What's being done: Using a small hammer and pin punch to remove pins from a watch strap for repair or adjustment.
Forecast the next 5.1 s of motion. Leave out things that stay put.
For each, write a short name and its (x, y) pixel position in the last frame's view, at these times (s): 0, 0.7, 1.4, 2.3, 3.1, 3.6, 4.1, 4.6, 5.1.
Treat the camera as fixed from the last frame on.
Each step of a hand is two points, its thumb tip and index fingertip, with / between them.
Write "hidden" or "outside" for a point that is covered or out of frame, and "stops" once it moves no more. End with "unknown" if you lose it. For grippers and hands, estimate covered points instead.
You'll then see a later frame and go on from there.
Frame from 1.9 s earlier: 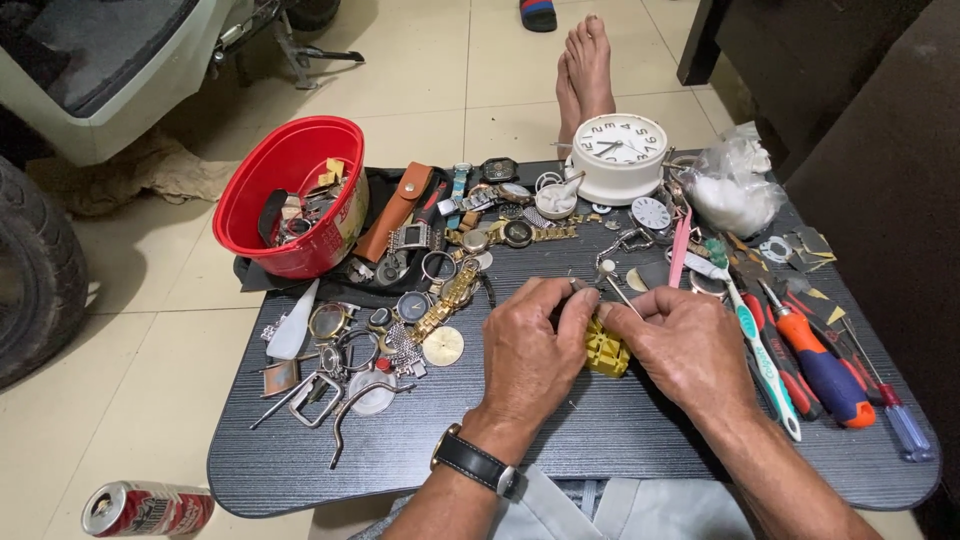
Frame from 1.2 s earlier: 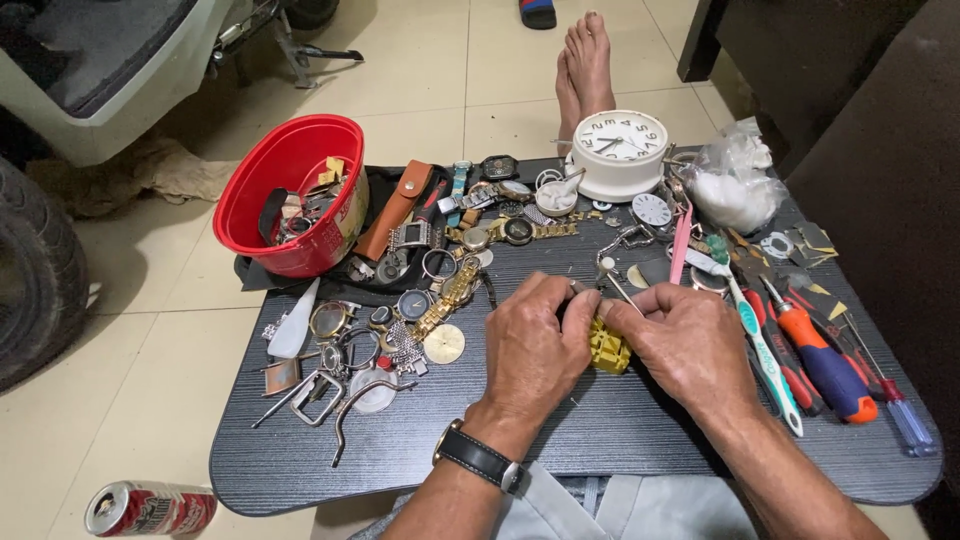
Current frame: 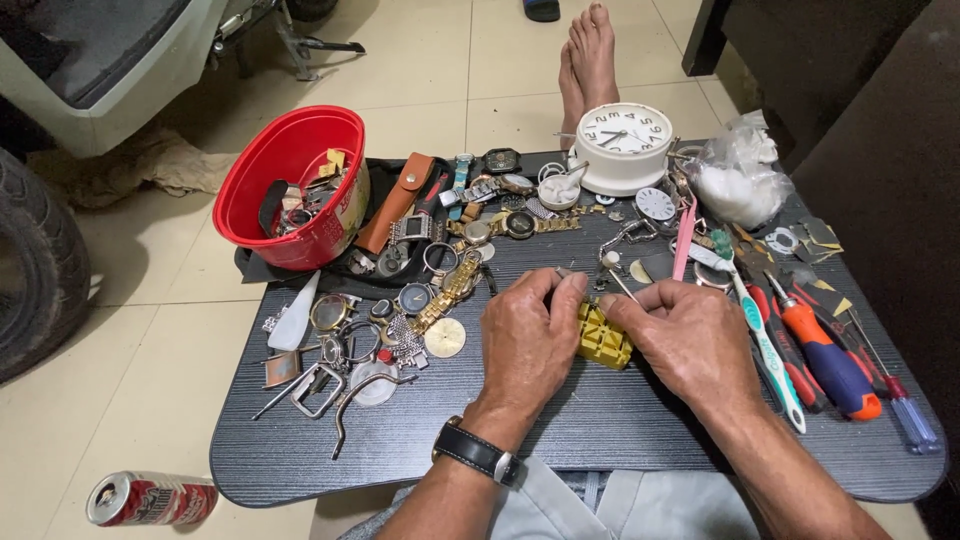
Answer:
small metal hammer: (627, 294) (627, 293) (628, 292) (659, 256) (652, 276) (639, 300) (637, 291) stops
thin metal pin punch: (566, 272) (565, 269) (575, 272) (598, 283) (598, 289) (558, 265) (566, 271) (538, 266) (556, 268)
left hand: (571, 276)/(578, 298) (570, 276)/(578, 297) (581, 280)/(588, 293) (598, 296)/(595, 300) (596, 303)/(597, 307) (557, 283)/(563, 267) (565, 287)/(569, 271) (544, 279)/(547, 257) (561, 277)/(573, 273)
right hand: (614, 311)/(628, 326) (614, 311)/(628, 324) (615, 313)/(631, 325) (668, 282)/(668, 262) (667, 300)/(660, 288) (627, 319)/(632, 315) (633, 313)/(633, 310) stops

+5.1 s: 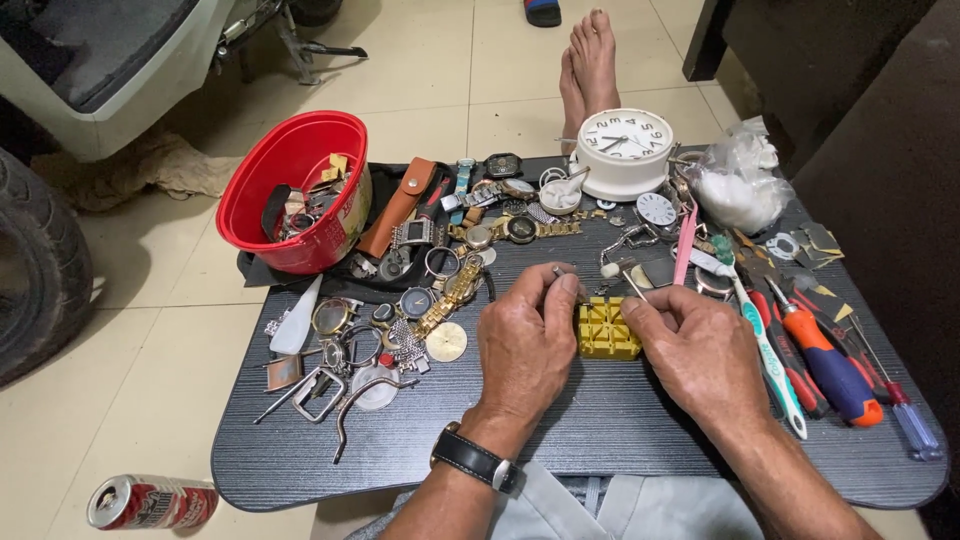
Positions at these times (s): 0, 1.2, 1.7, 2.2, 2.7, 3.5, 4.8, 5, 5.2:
thin metal pin punch: (558, 272) (569, 274) (565, 273) (558, 271) (561, 273) (558, 274) (583, 282) stops
left hand: (562, 280)/(575, 277) (568, 281)/(581, 282) (565, 281)/(578, 281) (560, 280)/(573, 279) (568, 283)/(578, 282) (560, 281)/(573, 283) (580, 292)/(593, 294) (583, 286)/(594, 290) (588, 296)/(591, 297)
right hand: (637, 317)/(637, 316) (637, 317)/(637, 316) (620, 308)/(631, 315) (611, 307)/(628, 319) (606, 311)/(624, 320) (607, 311)/(624, 318) (607, 312)/(624, 319) (644, 293)/(628, 295) (645, 294)/(638, 292)

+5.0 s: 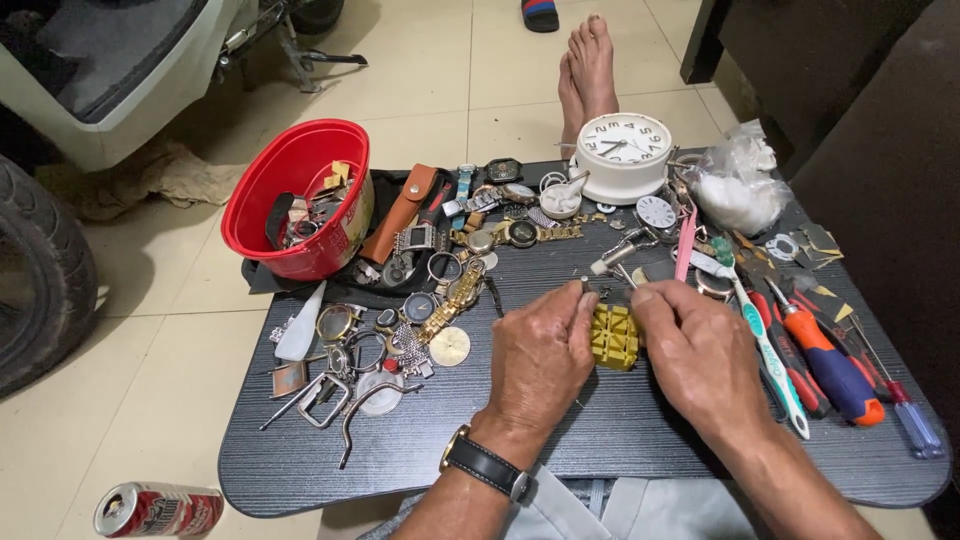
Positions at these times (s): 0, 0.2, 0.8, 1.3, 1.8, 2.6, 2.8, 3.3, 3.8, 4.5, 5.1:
small metal hammer: (631, 282) (632, 279) (654, 259) (642, 259) (647, 266) (640, 267) (653, 258) (664, 245) (661, 247) (641, 290) (642, 304)
left hand: (581, 293)/(592, 296) (586, 302)/(589, 303) (587, 301)/(588, 307) (592, 302)/(592, 303) (593, 303)/(596, 298) (592, 304)/(595, 300) (594, 304)/(596, 294) (594, 309)/(596, 295) (594, 307)/(600, 302) (591, 309)/(596, 302) (579, 297)/(579, 298)
right hand: (642, 299)/(626, 300) (643, 300)/(636, 298) (667, 287)/(659, 265) (662, 281)/(648, 278) (657, 287)/(639, 266) (660, 291)/(652, 282) (664, 288)/(656, 268) (675, 280)/(668, 251) (665, 280)/(660, 250) (650, 315)/(647, 336) (619, 325)/(630, 306)

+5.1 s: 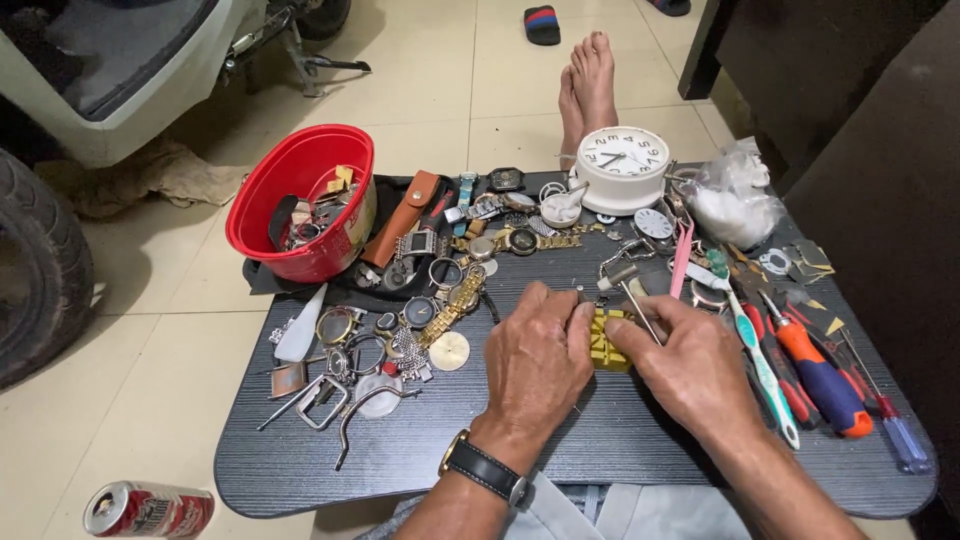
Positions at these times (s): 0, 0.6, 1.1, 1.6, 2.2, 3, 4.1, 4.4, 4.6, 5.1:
small metal hammer: (641, 312) (645, 288) (611, 287) (614, 275) (623, 277) (636, 283) (658, 315) (646, 311) (657, 311) (664, 305)
yellow watch band holder block: (607, 339) (603, 343) (601, 347) (601, 347) (601, 347) (588, 329) (593, 327) (597, 346) stops
thin metal pin punch: (579, 293) (541, 270) (551, 270) (557, 268) (532, 262) (525, 262) hidden hidden hidden hidden
metal link wristwatch: hidden (571, 309) (578, 301) (585, 293) (574, 303) hidden (530, 297) (545, 240) (595, 259) (616, 279)
left hand: (580, 304)/(579, 305) (546, 278)/(559, 285) (556, 279)/(569, 293) (562, 280)/(575, 297) (541, 274)/(559, 286) (521, 271)/(534, 263) (526, 313)/(517, 303) (548, 239)/(532, 213) (594, 253)/(590, 234) (608, 270)/(595, 262)
right hand: (618, 333)/(628, 314) (616, 308)/(618, 310) (586, 310)/(586, 307) (598, 297)/(590, 296) (591, 303)/(594, 294) (600, 303)/(604, 292) (635, 288)/(614, 284) (616, 306)/(595, 287) (633, 302)/(605, 271) (635, 308)/(615, 249)

